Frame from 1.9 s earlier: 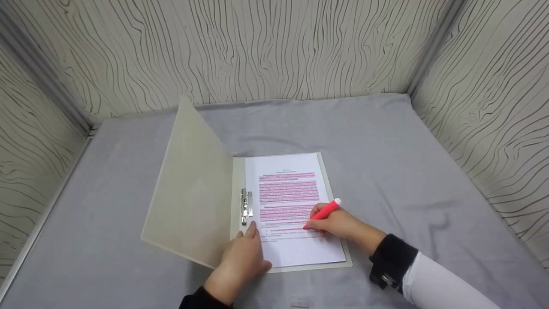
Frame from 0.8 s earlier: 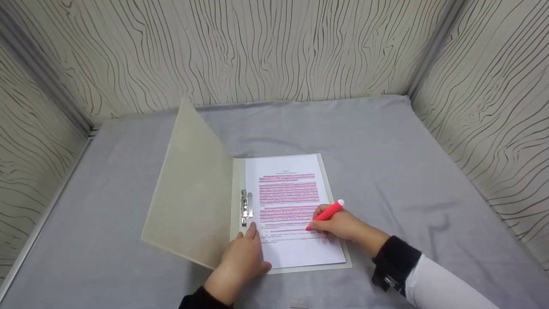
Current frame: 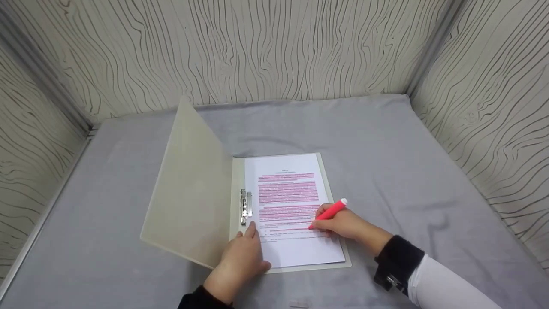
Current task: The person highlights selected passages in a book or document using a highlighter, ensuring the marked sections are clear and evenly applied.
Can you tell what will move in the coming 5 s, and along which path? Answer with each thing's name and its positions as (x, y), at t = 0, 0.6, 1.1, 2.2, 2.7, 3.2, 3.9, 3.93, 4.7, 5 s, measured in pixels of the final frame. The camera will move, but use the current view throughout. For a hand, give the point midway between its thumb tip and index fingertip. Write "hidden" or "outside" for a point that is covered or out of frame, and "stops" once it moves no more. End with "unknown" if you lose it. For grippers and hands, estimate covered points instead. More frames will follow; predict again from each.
pink highlighter pen: (329, 213) (332, 212) (332, 209) (285, 217) (284, 217) (286, 217) (290, 218) (290, 217) (294, 217) (296, 217)
right hand: (322, 231) (323, 231) (323, 227) (281, 236) (281, 236) (282, 236) (286, 236) (287, 236) (290, 236) (292, 236)

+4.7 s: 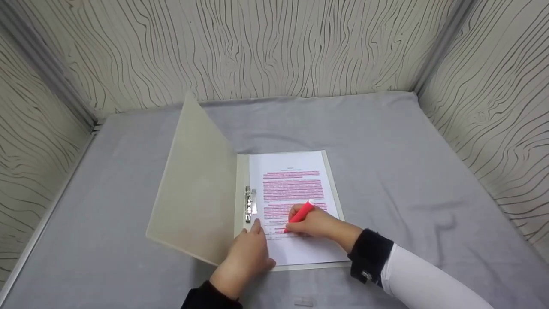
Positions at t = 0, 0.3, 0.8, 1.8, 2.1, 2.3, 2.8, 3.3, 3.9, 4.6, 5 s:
pink highlighter pen: (299, 215) (301, 215) (304, 215) (310, 215) (311, 215) (312, 215) (315, 215) (318, 215) (322, 214) (325, 214) (328, 213)
right hand: (295, 234) (297, 234) (299, 234) (305, 233) (306, 233) (307, 233) (310, 232) (312, 233) (315, 232) (319, 233) (321, 233)

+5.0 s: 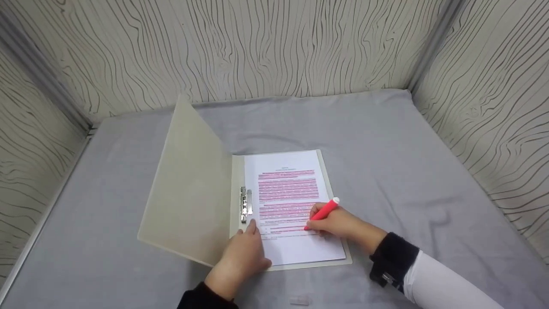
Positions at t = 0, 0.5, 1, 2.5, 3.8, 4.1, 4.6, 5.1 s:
pink highlighter pen: (323, 212) (325, 212) (327, 212) (332, 212) (338, 212) stops
right hand: (316, 232) (318, 232) (320, 232) (326, 231) (330, 230) stops

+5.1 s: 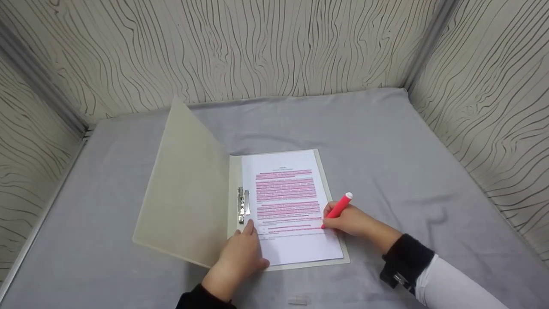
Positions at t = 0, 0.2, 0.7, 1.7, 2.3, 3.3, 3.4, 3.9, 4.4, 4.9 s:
pink highlighter pen: (337, 209) (337, 209) (337, 209) (344, 199) (288, 218) (280, 221) stops
right hand: (332, 229) (333, 230) (333, 230) (334, 219) (283, 238) stops

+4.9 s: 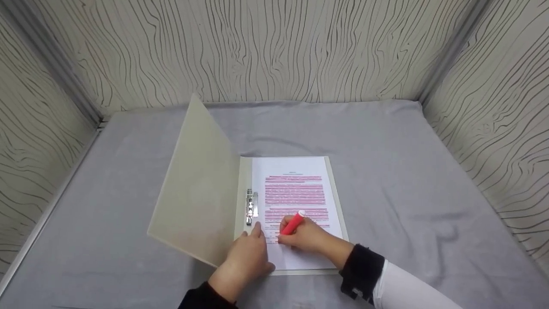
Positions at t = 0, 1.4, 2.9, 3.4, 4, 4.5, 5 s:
pink highlighter pen: (291, 226) (296, 226) (302, 225) (304, 225) (306, 225) (309, 225) (312, 225)
right hand: (288, 245) (291, 245) (296, 245) (298, 245) (301, 245) (303, 245) (306, 246)

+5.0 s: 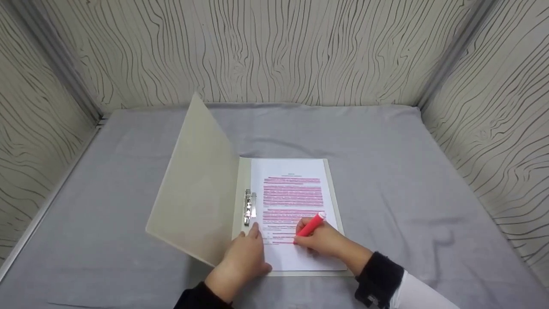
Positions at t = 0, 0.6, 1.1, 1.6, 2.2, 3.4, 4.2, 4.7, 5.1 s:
pink highlighter pen: (310, 227) (310, 227) (312, 227) (313, 227) (315, 227) (320, 227) (323, 227) stops
right hand: (304, 247) (304, 246) (306, 246) (306, 246) (309, 246) (313, 246) stops

